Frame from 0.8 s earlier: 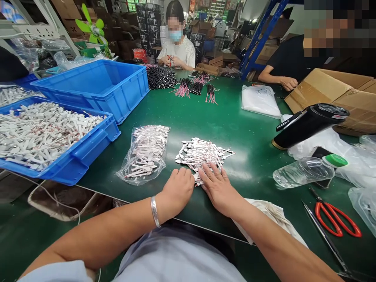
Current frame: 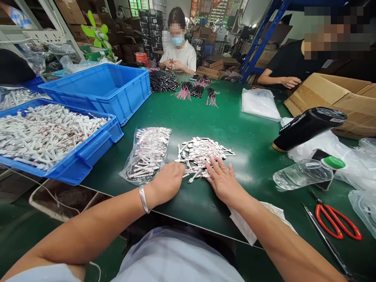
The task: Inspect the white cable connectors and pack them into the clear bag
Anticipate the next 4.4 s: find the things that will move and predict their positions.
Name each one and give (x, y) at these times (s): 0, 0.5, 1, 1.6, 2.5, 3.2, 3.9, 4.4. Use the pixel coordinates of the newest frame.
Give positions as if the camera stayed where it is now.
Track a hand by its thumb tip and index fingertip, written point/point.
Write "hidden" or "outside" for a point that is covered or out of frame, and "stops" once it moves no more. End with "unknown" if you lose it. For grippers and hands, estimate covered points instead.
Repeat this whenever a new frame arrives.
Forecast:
bunch of white cable connectors: hidden (198, 177) (192, 176) (195, 182) (203, 209) (199, 210) (197, 211) (200, 207)
left hand: (179, 174)/(182, 178) (192, 182)/(191, 189) (195, 174)/(198, 181) (202, 183)/(205, 180) (209, 209)/(220, 211) (211, 206)/(217, 209) (200, 182)/(207, 196) (200, 190)/(199, 195)
right hand: (210, 177)/(205, 164) (204, 182)/(198, 174) (211, 177)/(206, 185) (200, 195)/(193, 183) (199, 217)/(194, 195) (190, 215)/(186, 226) (190, 215)/(190, 227) (193, 210)/(194, 223)

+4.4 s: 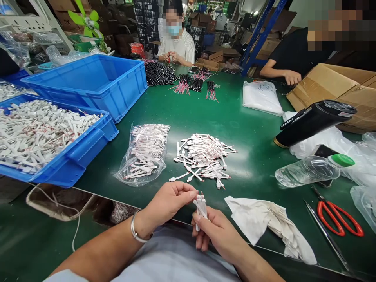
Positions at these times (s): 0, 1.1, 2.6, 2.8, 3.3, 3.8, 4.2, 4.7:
left hand: (200, 192)/(199, 197) (203, 191)/(205, 198) (201, 190)/(204, 196) (196, 190)/(202, 197) (200, 192)/(202, 198) (205, 192)/(205, 197) (206, 190)/(207, 195) (203, 188)/(205, 193)
right hand: (193, 213)/(194, 225) (195, 218)/(193, 220) (194, 215)/(192, 203) (197, 210)/(193, 212) (203, 216)/(203, 223) (205, 209)/(201, 214) (201, 217)/(196, 225) (196, 225)/(195, 234)

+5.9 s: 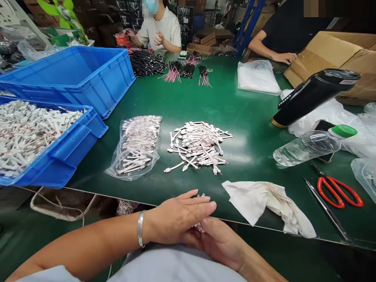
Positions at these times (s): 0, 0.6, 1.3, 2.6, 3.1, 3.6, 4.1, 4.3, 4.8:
bunch of white cable connectors: (200, 215) (193, 213) (196, 213) (195, 214) (193, 222) (184, 212) (175, 200) (157, 224) (139, 180)
left hand: (201, 245)/(218, 205) (170, 204)/(179, 195) (181, 216)/(194, 204) (166, 199)/(175, 183) (177, 234)/(195, 217) (179, 240)/(193, 223) (153, 222)/(162, 190) (150, 246)/(180, 215) (133, 187)/(140, 190)
right hand: (199, 218)/(182, 218) (195, 218)/(182, 221) (192, 223)/(182, 225) (191, 218)/(183, 224) (185, 230)/(187, 244) (176, 238)/(182, 253) (166, 213)/(168, 230) (153, 239)/(157, 254) (161, 232)/(155, 227)

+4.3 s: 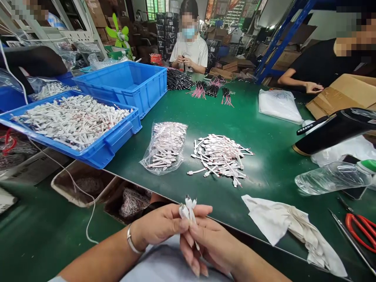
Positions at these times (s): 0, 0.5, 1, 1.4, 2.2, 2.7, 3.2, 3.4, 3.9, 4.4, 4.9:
bunch of white cable connectors: (189, 213) (174, 173) (166, 158) hidden hidden hidden hidden hidden hidden hidden hidden
bunch of white cable connectors: hidden hidden hidden hidden hidden (220, 153) (239, 191) (238, 192) (233, 195) (230, 196) (228, 197)
left hand: (189, 226)/(207, 213) (169, 177)/(172, 182) (168, 161)/(163, 162) (208, 153)/(208, 155) (211, 149)/(212, 152) (222, 152)/(217, 158) (227, 192)/(234, 190) (228, 194)/(232, 193) (239, 202)/(245, 205) (241, 200)/(247, 207) (242, 191)/(235, 184)
right hand: (188, 223)/(186, 241) (191, 222)/(180, 220) (232, 215)/(224, 215) (242, 200)/(237, 205) (243, 200)/(238, 206) (253, 196)/(242, 191) (235, 200)/(233, 180) (232, 199)/(231, 181) (228, 199)/(226, 183) (229, 203)/(233, 178) (222, 205)/(214, 190)

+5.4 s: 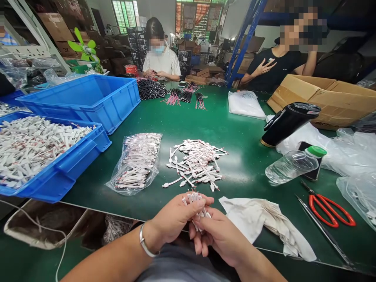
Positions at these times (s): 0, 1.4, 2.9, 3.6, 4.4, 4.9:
left hand: (207, 199)/(213, 203) (197, 188)/(201, 189) (190, 189)/(198, 188) (195, 188)/(200, 191) stops
right hand: (191, 214)/(190, 227) (207, 199)/(208, 216) (198, 213)/(199, 232) (196, 218)/(191, 200) (200, 213)/(201, 222) (203, 201)/(205, 217)

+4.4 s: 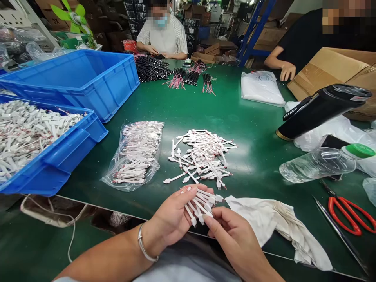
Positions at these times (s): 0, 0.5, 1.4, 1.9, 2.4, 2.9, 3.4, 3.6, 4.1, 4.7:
bunch of white cable connectors: (200, 204) (198, 205) (202, 202) (201, 203) (201, 201) (206, 213) (205, 230) (196, 228) (193, 231) (196, 237)
left hand: (197, 189)/(205, 188) (199, 190)/(204, 189) (196, 185)/(207, 186) (194, 186)/(204, 187) (197, 187)/(204, 185) (202, 241)/(216, 228) outside/(212, 219) (184, 245)/(184, 203) (181, 238)/(172, 258) (194, 244)/(190, 261)
right hand: (205, 217)/(205, 224) (209, 204)/(210, 220) (201, 212)/(204, 225) (196, 224)/(203, 240) (199, 225)/(203, 246) (212, 223)/(177, 233) (197, 238)/(182, 243) (195, 239)/(179, 241) (189, 238)/(177, 247) (190, 252)/(179, 265)

